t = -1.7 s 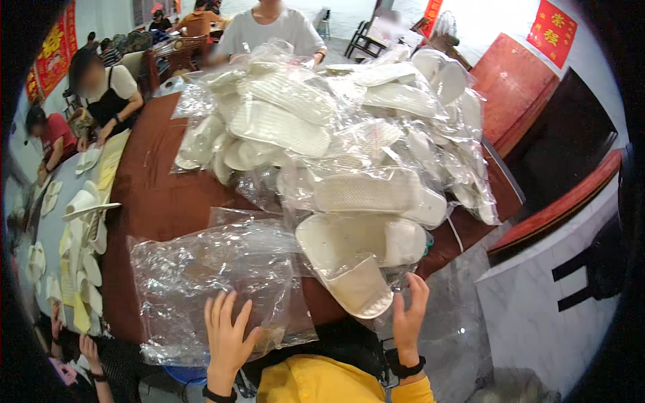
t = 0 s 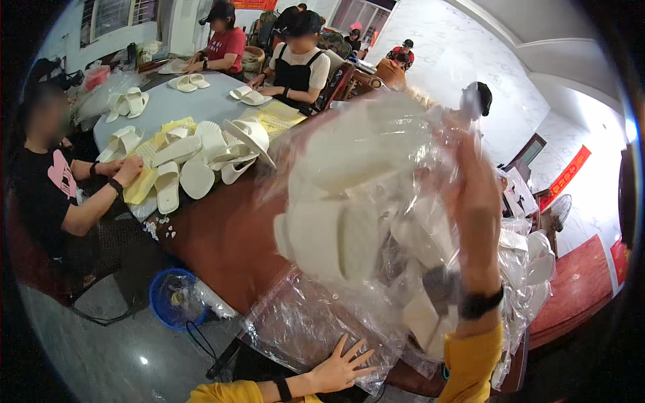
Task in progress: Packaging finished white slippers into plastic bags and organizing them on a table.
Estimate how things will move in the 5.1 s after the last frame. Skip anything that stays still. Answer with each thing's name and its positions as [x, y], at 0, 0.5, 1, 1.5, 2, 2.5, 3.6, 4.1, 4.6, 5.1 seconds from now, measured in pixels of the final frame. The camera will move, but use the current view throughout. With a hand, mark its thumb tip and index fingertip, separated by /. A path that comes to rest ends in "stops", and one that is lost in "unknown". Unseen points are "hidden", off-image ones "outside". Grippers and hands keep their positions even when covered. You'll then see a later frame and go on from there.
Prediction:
clear plastic bag: [358, 186] [382, 244] [338, 310] [333, 315] [333, 315] [333, 315] hidden hidden hidden hidden
white slipper: [331, 240] [328, 167] stops
white slipper: [363, 143] [339, 143] [320, 143] stops
clear plastic bag: [470, 322] [470, 322] [470, 322] [470, 322] [445, 322] [430, 234] [338, 324] [346, 312] [362, 326] [362, 326]
white slipper: [461, 312] [461, 312] [461, 312] [461, 312] [446, 308] [435, 208] [307, 196] stops
white slipper: hidden hidden [427, 337] [427, 337] [415, 339] [420, 272] [272, 139] stops
left hand: [355, 383]/[378, 366] [357, 381]/[380, 369] [341, 401]/[364, 374] [339, 338]/[349, 319] [341, 341]/[348, 318] [352, 345]/[357, 322] [350, 346]/[365, 316] [226, 297]/[230, 290] [327, 334]/[333, 308] [333, 343]/[341, 315]
right hand: [438, 171]/[454, 139] [488, 275]/[493, 259] [398, 332]/[423, 312] [399, 340]/[424, 316] [458, 328]/[451, 332] [477, 213]/[465, 217] [408, 344]/[403, 331] [409, 327]/[415, 316] [398, 347]/[420, 329] [426, 366]/[431, 356]

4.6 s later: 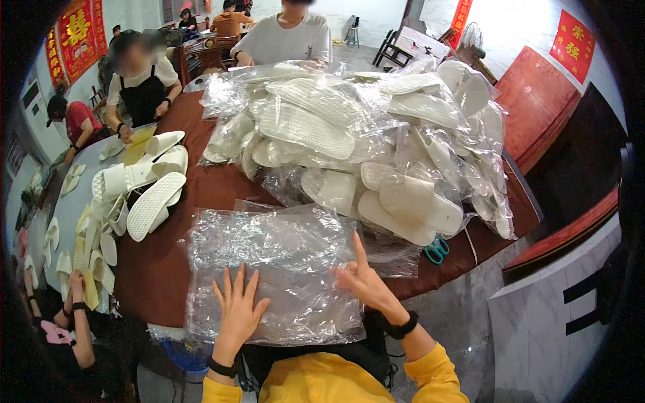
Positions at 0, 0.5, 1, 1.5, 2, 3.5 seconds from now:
clear plastic bag: [408, 205] [408, 205] [407, 209] [407, 205] [283, 265] [134, 65]
white slipper: [420, 208] [420, 208] [412, 212] [411, 238] [285, 280] [162, 214]
white slipper: [391, 178] [391, 178] [388, 181] [404, 169] [279, 232] [170, 164]
left hand: [267, 301]/[255, 274] [282, 304]/[268, 275] [277, 303]/[263, 276] [275, 306]/[264, 278] [288, 301]/[275, 276] [291, 300]/[276, 272]
right hand: [339, 271]/[357, 235] [392, 268]/[391, 254] [448, 212]/[468, 208] [434, 236]/[427, 223] [388, 240]/[378, 236] outside

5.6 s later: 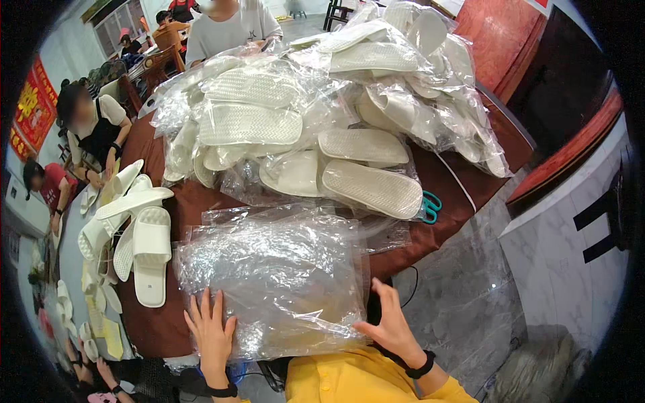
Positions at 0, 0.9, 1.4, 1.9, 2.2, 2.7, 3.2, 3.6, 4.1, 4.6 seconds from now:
clear plastic bag: [368, 173] [368, 173] [381, 159] [224, 267] [262, 284] [253, 283] [253, 283] [266, 284] [274, 275] [279, 276]
white slipper: [363, 146] [363, 146] [374, 136] [205, 242] [261, 259] [273, 246] [273, 246] [273, 246] [269, 249] [267, 252]
white slipper: [372, 188] [372, 188] [382, 187] [233, 289] [271, 303] [277, 294] [277, 294] [277, 294] [282, 300] [277, 308]
left hand: [233, 321]/[217, 295] [308, 342]/[314, 303] [322, 338]/[317, 300] [302, 313]/[289, 285] [296, 307]/[285, 281] [194, 332]/[193, 319] [238, 349]/[232, 339] [221, 327]/[224, 320] [246, 301]/[224, 262] [236, 328]/[240, 278]
right hand: [353, 326]/[371, 287] [402, 183]/[406, 170] [423, 129]/[422, 127] [395, 244]/[371, 247] [364, 266]/[342, 259] [322, 289]/[319, 244] [330, 268]/[327, 236] [333, 267]/[328, 234] [329, 268]/[319, 240] [328, 268]/[320, 238]

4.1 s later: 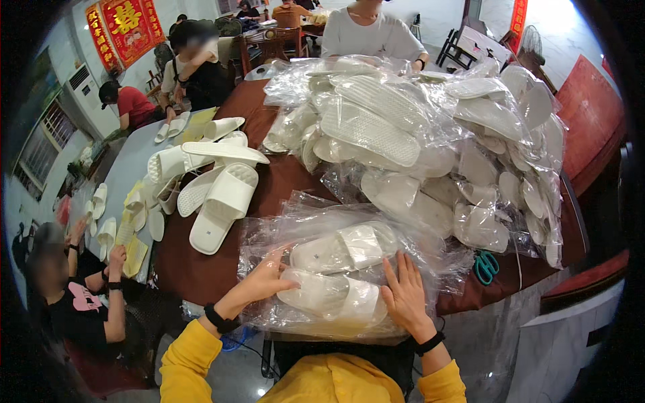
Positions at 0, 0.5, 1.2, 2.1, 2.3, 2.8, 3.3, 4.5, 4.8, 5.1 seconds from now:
white slipper: [341, 249] [343, 250] [217, 249] [312, 265] [312, 265] [317, 257] [310, 260] [310, 270] stops
white slipper: [333, 298] [330, 303] [228, 294] [355, 303] [355, 293] stops
left hand: [297, 285]/[293, 242] [281, 305]/[304, 263] [186, 294]/[180, 266] [313, 338]/[309, 306] [318, 339]/[319, 309] [329, 287]/[337, 254] [334, 274]/[333, 246] [365, 366]/[370, 356] [331, 372]/[334, 361] [325, 360]/[324, 354]
right hand: [384, 288]/[388, 259] [384, 287]/[390, 258] [363, 302]/[387, 258] [378, 290]/[387, 259] [382, 289]/[386, 258] [480, 264]/[479, 255] [488, 255]/[487, 256] [466, 352]/[461, 347] [507, 330]/[501, 319] [411, 314]/[416, 306]

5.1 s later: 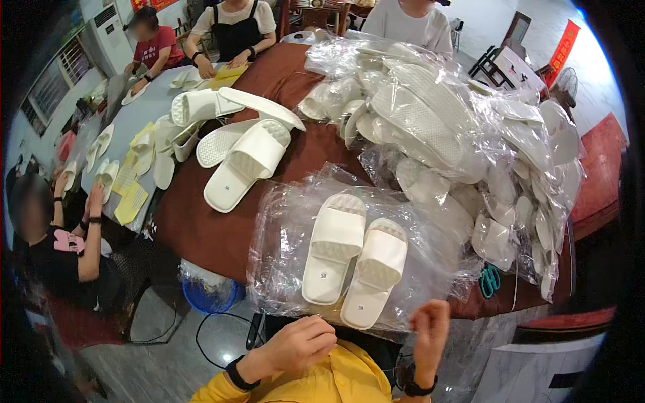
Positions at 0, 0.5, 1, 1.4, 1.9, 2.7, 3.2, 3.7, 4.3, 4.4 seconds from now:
white slipper: [334, 249] [334, 249] [334, 249] [336, 246] [337, 242] [336, 239] [336, 233] [332, 253] stops
left hand: [332, 347]/[333, 341] [333, 322]/[329, 318] [334, 335]/[330, 331] [337, 297]/[332, 295] [347, 281]/[341, 279] [346, 277]/[349, 251] [347, 273]/[350, 247] [336, 247]/[350, 222] [358, 217]/[364, 213] [358, 219]/[366, 214]
right hand: [423, 313]/[430, 305] [363, 296]/[380, 271] [356, 288]/[377, 264] [354, 290]/[371, 266] [406, 231]/[402, 224] [342, 203]/[338, 204] [350, 223]/[346, 221] [370, 223]/[362, 223] [385, 217]/[382, 209] [384, 218]/[382, 209]

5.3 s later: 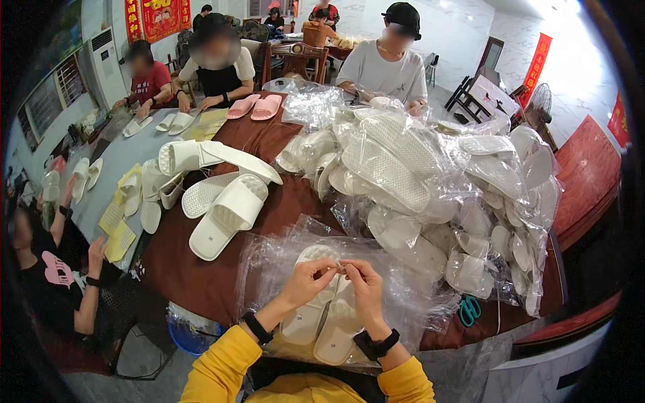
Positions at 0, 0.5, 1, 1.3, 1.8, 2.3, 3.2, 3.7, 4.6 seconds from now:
white slipper: [308, 296] [308, 296] [308, 296] [308, 296] [288, 297] [201, 208] [197, 216] stops
white slipper: [342, 318] [342, 318] [342, 318] [342, 318] [332, 296] [242, 215] [238, 209] stops
bagged pair of white slippers: [470, 267] [470, 267] [470, 267] [470, 267] [470, 267] [470, 267] [470, 267] [479, 234] [318, 316]
left hand: [335, 271]/[338, 270] [335, 271]/[339, 270] [336, 271]/[339, 271] [339, 266]/[340, 268] [294, 211]/[299, 218] [225, 221]/[222, 196] [334, 335]/[338, 311] [338, 333]/[341, 311] [323, 358]/[326, 337]
right hand: [348, 267]/[343, 262] [347, 268]/[341, 263] [346, 269]/[346, 268] [348, 267]/[347, 263] [393, 295]/[390, 288] [390, 298]/[389, 291] [441, 289]/[461, 259] [481, 256]/[486, 243] [382, 314]/[378, 293]

